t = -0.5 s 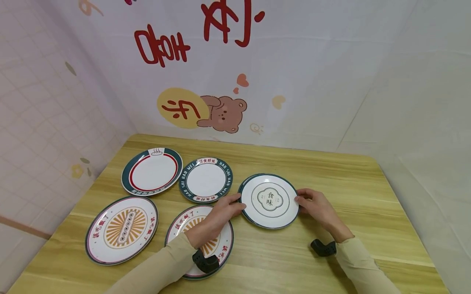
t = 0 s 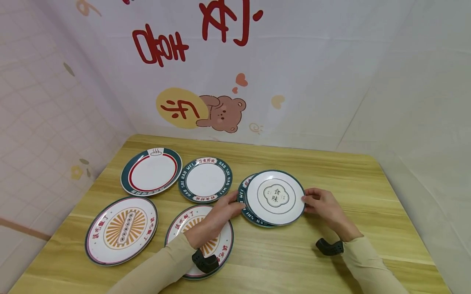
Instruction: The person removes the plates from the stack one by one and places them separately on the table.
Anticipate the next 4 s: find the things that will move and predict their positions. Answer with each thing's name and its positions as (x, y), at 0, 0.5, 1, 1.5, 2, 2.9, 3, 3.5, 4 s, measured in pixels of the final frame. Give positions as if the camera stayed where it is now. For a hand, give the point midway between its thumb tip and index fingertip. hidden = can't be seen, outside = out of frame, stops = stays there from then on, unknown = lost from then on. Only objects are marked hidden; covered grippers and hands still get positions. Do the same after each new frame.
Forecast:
white plate with green rim and flower-shaped emblem: (276, 196) (292, 193) (308, 190) (326, 192) (337, 199) stops
right hand: (304, 197) (320, 197) (338, 198) (354, 202) (366, 208) (361, 196) (350, 196) (300, 208) (294, 206)

